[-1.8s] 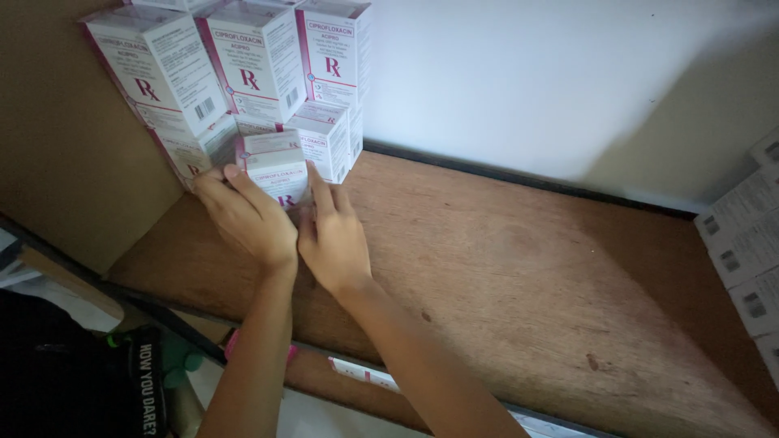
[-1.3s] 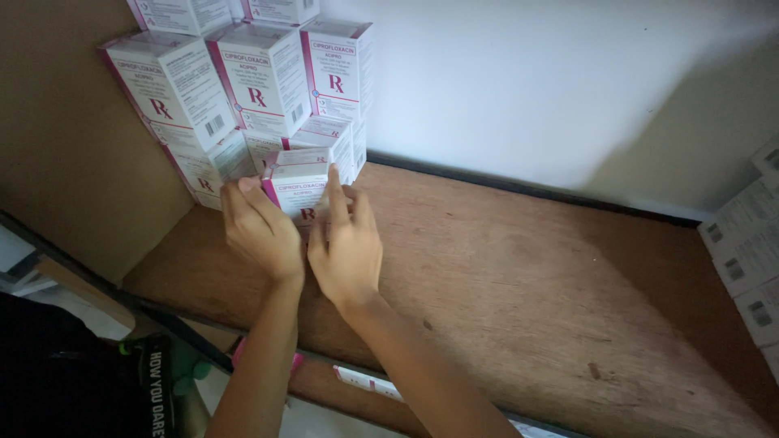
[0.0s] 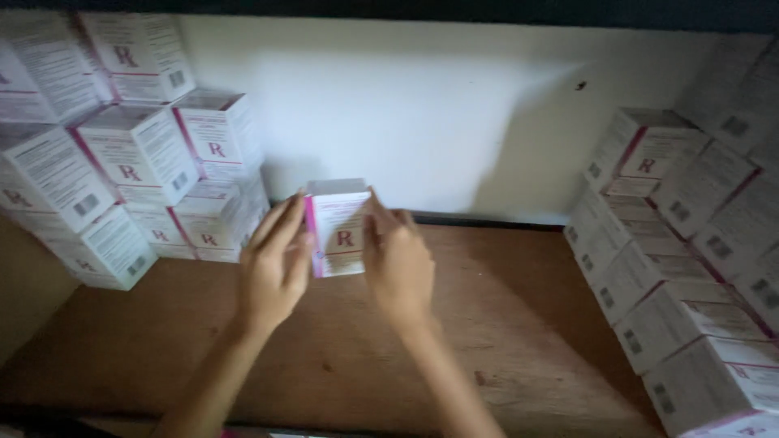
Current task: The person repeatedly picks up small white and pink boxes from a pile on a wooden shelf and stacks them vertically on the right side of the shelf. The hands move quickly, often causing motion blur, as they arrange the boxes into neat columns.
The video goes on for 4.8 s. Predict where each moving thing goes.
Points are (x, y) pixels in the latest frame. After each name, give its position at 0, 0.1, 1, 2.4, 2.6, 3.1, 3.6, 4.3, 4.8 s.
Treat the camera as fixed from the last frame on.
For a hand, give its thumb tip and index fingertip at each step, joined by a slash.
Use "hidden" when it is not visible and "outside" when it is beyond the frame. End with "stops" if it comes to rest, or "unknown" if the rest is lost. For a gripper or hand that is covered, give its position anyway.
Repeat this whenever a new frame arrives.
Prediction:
white and pink Rx medicine box: (340, 227) (378, 219) (688, 185) (691, 182) (687, 183) (690, 182) (694, 185) (690, 186) (700, 186)
left hand: (309, 233)/(302, 200) (353, 226)/(344, 184) (636, 203)/(667, 152) (629, 155)/(590, 124) (625, 162)/(598, 134) (617, 167)/(611, 142) (631, 156)/(614, 133) (646, 127)/(624, 109) (635, 134)/(629, 108)
right hand: (372, 227)/(373, 204) (414, 224)/(412, 189) (719, 196)/(711, 185) (694, 218)/(728, 158) (694, 216)/(729, 157) (694, 216)/(726, 157) (695, 219)/(731, 158) (698, 229)/(732, 161) (702, 225)/(734, 159)

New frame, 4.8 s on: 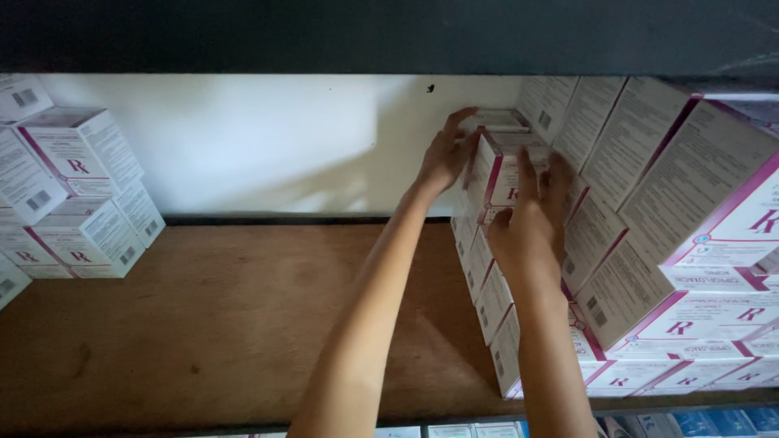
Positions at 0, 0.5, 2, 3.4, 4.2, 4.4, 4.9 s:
white and pink Rx medicine box: (92, 237) (92, 237) (92, 237) (92, 237) (88, 236) (89, 239) (75, 228)
left hand: (476, 131)/(473, 107) (470, 131)/(477, 111) (412, 170)/(415, 163) outside (6, 300)/outside (15, 302)/outside outside
right hand: (513, 213)/(527, 152) (507, 214)/(527, 151) (538, 212)/(533, 133) (119, 315)/(98, 297) (45, 310)/(63, 253) (48, 314)/(50, 256) (13, 301)/(19, 249)

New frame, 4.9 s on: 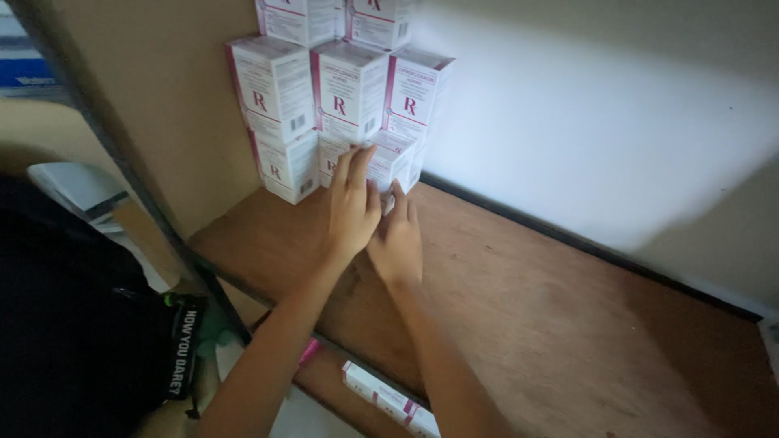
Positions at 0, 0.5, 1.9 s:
white and pink Rx medicine box: (389, 165) (405, 181) (414, 175)
left hand: (371, 183)/(370, 143) (404, 136)/(386, 99) (415, 157)/(391, 103)
right hand: (374, 218)/(397, 177) (412, 184)/(439, 155) (431, 173)/(451, 147)

